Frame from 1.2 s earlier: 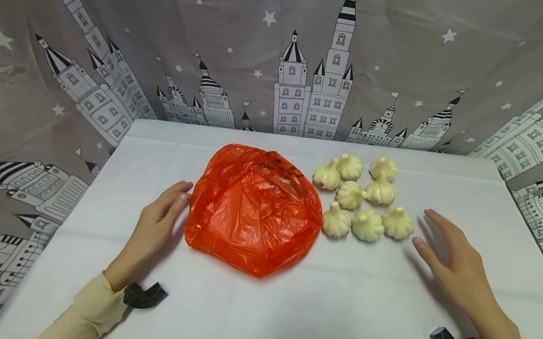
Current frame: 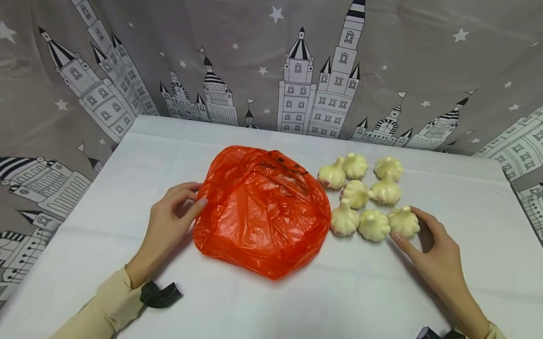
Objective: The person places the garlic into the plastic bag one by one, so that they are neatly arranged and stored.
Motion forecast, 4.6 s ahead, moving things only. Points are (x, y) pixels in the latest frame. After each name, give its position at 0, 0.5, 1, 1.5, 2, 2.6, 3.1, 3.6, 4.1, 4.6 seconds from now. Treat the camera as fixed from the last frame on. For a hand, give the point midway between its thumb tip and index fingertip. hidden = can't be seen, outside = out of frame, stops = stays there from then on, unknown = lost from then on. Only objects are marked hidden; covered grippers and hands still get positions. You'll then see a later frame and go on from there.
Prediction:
white garlic bulb: (404, 223) (405, 224) (423, 215) (404, 199) (376, 189) (311, 169) (279, 148) (260, 152) (239, 184) (235, 195)
right hand: (391, 220) (391, 220) (411, 213) (392, 198) (364, 188) (296, 168) (263, 149) (244, 154) (225, 184) (222, 196)

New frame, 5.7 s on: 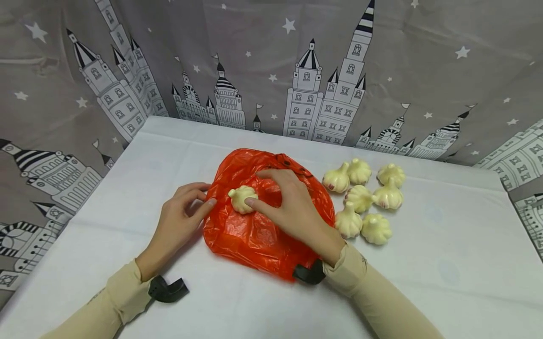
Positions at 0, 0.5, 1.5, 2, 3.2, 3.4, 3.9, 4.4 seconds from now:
white garlic bulb: (376, 229) (376, 229) (376, 229) (376, 229) (379, 230) (385, 227) (391, 220) (382, 209)
right hand: (243, 187) (281, 191) (377, 192) (364, 213) (365, 218) (373, 214) (381, 206) (371, 196)

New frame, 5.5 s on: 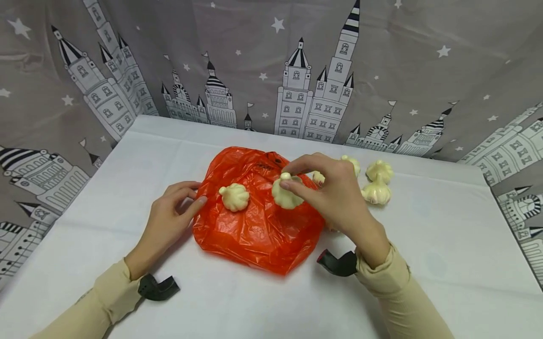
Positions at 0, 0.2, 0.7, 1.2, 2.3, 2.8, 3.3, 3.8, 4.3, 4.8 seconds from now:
white garlic bulb: (288, 191) (265, 196) (239, 208) (230, 223) stops
right hand: (272, 180) (249, 185) (219, 198) (209, 216) (216, 206) (229, 204) (258, 204) (306, 204) (339, 199) (329, 199)

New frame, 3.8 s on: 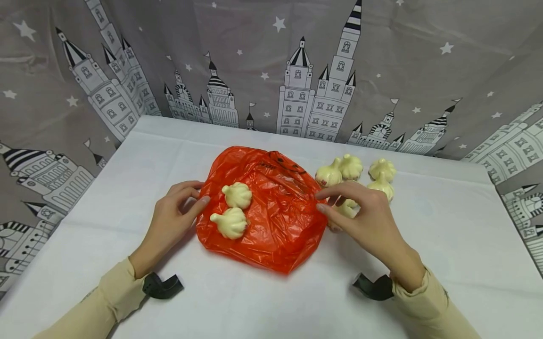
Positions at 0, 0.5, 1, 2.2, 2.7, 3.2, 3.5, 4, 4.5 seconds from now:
white garlic bulb: (342, 216) (342, 216) (342, 216) (346, 211) (348, 205) (319, 204) (288, 215) (264, 223) (258, 237)
right hand: (308, 203) (342, 197) (332, 198) (336, 197) (340, 194) (307, 192) (271, 204) (245, 214) (236, 230)

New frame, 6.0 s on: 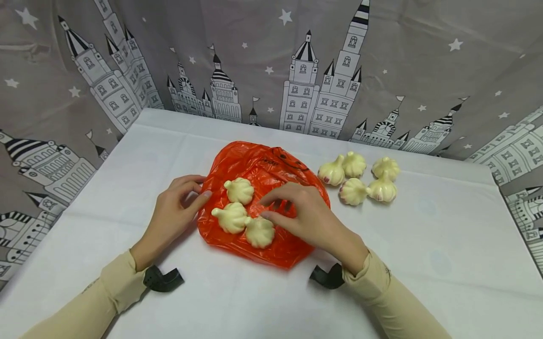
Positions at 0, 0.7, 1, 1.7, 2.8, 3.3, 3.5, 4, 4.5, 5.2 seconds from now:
white garlic bulb: (353, 191) (353, 191) (353, 191) (353, 191) (350, 193) (366, 186) (366, 186) (338, 179) (305, 186) (285, 221)
right hand: (252, 210) (297, 190) (328, 190) (379, 189) (352, 192) (371, 184) (372, 181) (342, 175) (307, 183) (283, 215)

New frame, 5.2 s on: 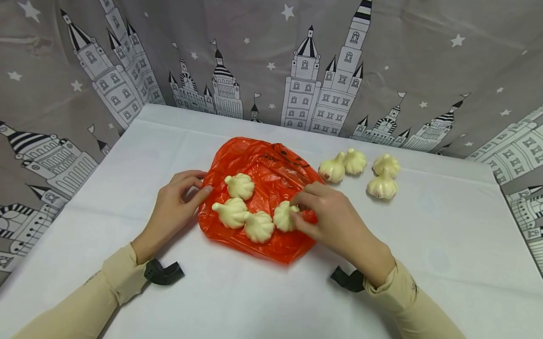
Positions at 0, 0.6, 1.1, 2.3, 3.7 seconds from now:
right hand: (284, 211) (286, 225) (286, 216) (378, 157) (373, 172)

